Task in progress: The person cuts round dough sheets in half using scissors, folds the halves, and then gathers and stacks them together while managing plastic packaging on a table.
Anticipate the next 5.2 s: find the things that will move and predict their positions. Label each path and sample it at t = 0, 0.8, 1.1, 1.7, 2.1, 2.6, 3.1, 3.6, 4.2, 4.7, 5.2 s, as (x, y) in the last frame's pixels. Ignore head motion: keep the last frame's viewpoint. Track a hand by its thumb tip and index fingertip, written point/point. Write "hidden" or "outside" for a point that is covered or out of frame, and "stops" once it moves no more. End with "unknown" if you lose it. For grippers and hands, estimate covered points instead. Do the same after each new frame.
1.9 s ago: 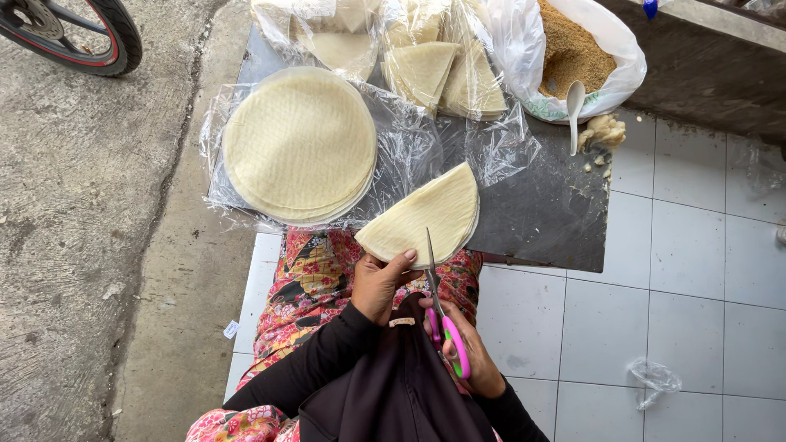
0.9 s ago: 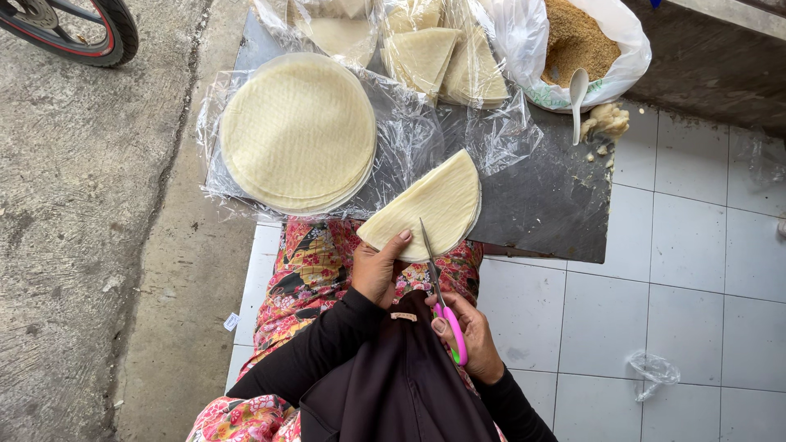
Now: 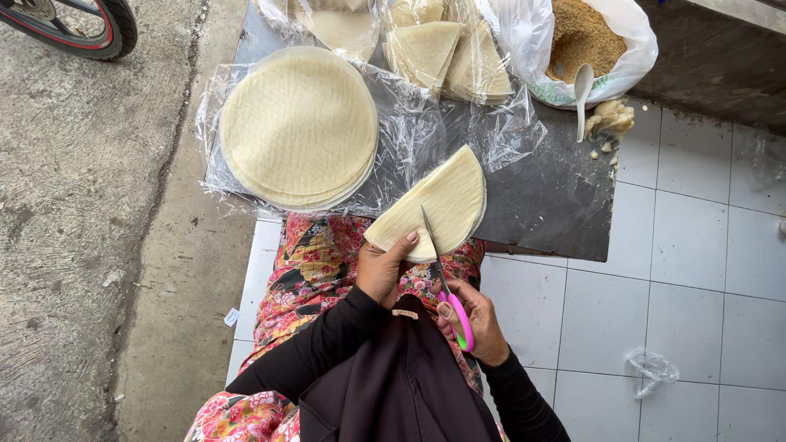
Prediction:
pink and green scissors: (445, 285) (440, 274) (439, 274) (442, 260) (444, 255) (446, 252) (443, 253) (442, 253) (440, 252) (476, 284) (524, 287)
folded stack of dough sheets: (432, 209) (430, 211) (430, 211) (431, 211) (435, 205) (438, 200) (433, 201) (433, 199) (435, 195) (446, 190) (446, 190)
wedge of dough sheets: hidden hidden hidden hidden hidden hidden hidden hidden hidden (333, 188) (323, 165)
left hand: (411, 237)/(410, 225) (412, 243)/(413, 231) (412, 244)/(411, 231) (418, 260)/(421, 254) (410, 226)/(390, 193) (417, 204)/(405, 197) (413, 208)/(397, 183) (412, 208)/(396, 188) (412, 210)/(400, 191) (346, 157)/(341, 134) (431, 258)/(425, 259)
right hand: (438, 303)/(432, 287) (434, 290)/(428, 274) (432, 291)/(428, 277) (438, 278)/(431, 260) (444, 273)/(433, 260) (441, 273)/(438, 242) (442, 274)/(435, 245) (436, 276)/(433, 254) (434, 278)/(431, 261) (475, 316)/(461, 283) (517, 315)/(506, 283)

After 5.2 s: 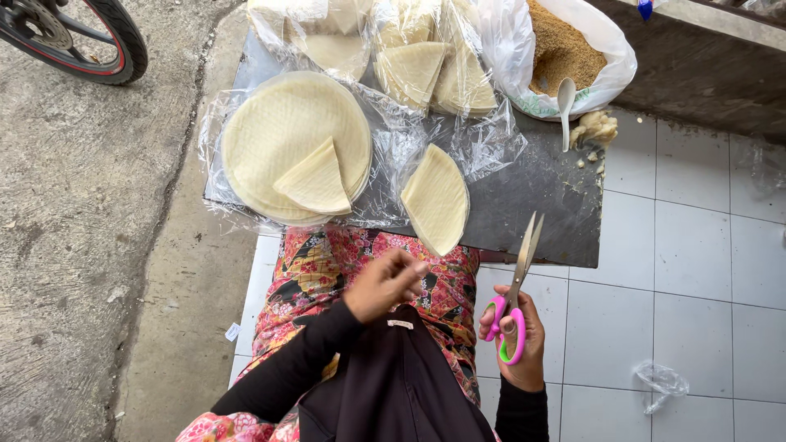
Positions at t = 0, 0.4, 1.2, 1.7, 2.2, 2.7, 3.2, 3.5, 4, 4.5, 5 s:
pink and green scissors: (515, 291) (504, 296) (476, 332) (444, 323) (445, 316) (445, 310) (446, 313) (463, 314) (474, 278) (459, 283) (459, 277)
folded stack of dough sheets: (436, 199) (438, 199) (422, 229) (423, 230) (424, 228) (429, 240) (430, 242) (436, 245) (466, 209) (451, 213) (447, 210)
left hand: (424, 265)/(418, 267) (442, 236)/(446, 241) (364, 225)/(388, 227) (404, 260)/(388, 235) (394, 238)/(399, 235) (412, 256)/(408, 244) (415, 261)/(413, 249) (429, 257)/(430, 245) (454, 217)/(451, 201) (434, 229)/(429, 213) (433, 229)/(430, 211)
right hand: (508, 319)/(498, 289) (497, 320)/(487, 293) (478, 358)/(457, 327) (443, 349)/(431, 322) (437, 336)/(429, 310) (444, 331)/(430, 306) (447, 331)/(432, 312) (467, 334)/(447, 315) (474, 291)/(457, 278) (456, 299)/(442, 289) (454, 294)/(446, 278)

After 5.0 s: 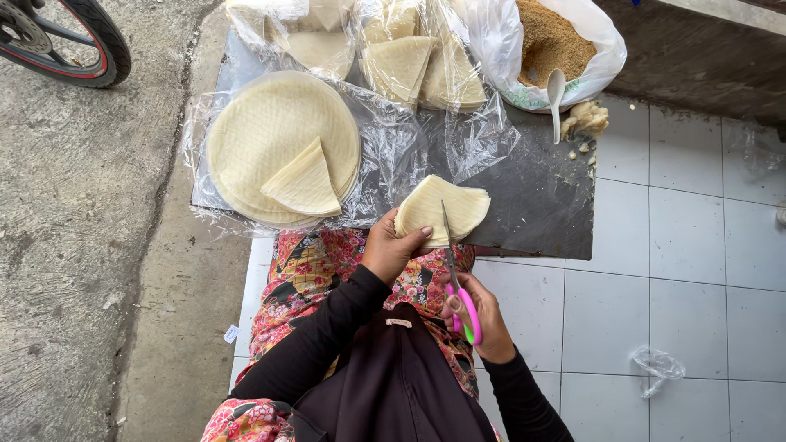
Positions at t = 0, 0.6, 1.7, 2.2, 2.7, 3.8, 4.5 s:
pink and green scissors: (454, 277) (453, 268) (446, 248) (443, 254) (441, 244) (473, 262) (540, 222)
folded stack of dough sheets: (440, 211) (438, 210) (421, 197) (419, 201) (417, 200) (406, 205) (354, 262)
left hand: (427, 229)/(424, 211) (430, 226)/(429, 209) (420, 179)/(419, 178) (421, 178)/(420, 177) (420, 176)/(420, 180) (416, 175)/(415, 179) (339, 245)/(346, 226)
right hand: (450, 296)/(441, 279) (445, 281)/(438, 278) (443, 253)/(430, 250) (432, 262)/(431, 259) (436, 252)/(432, 251) (467, 270)/(469, 250) (556, 224)/(563, 215)

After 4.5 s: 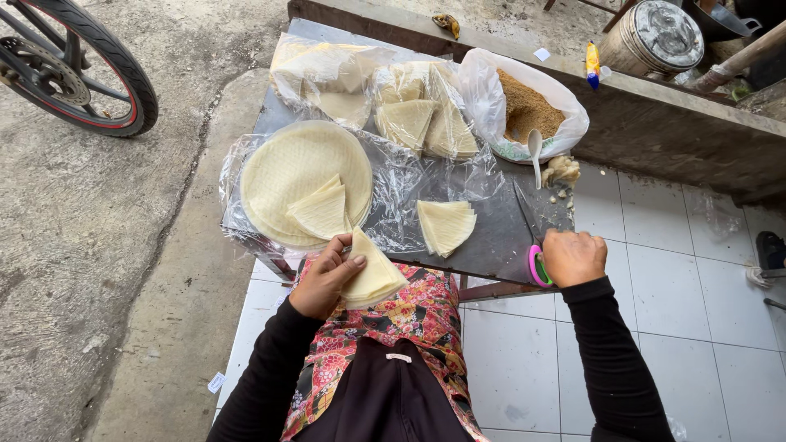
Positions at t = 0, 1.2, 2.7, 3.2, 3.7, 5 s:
folded stack of dough sheets: (371, 273) (335, 213) (376, 243) (387, 255) (400, 232) (522, 275)
thin translucent dough piece: hidden hidden (447, 226) (443, 230) (478, 216) hidden
clear plastic bag of dough wedges: (427, 122) (427, 122) (427, 122) (427, 122) (427, 122) (444, 123)
left hand: (359, 255)/(364, 241) (340, 208)/(334, 187) (354, 227)/(360, 208) (382, 259)/(365, 226) (397, 234)/(379, 202) (446, 201)/(442, 189)
right hand: (546, 248)/(552, 240) (453, 226)/(454, 204) (387, 238)/(396, 221) (443, 229)/(458, 204) (472, 228)/(476, 224) (539, 273)/(545, 251)

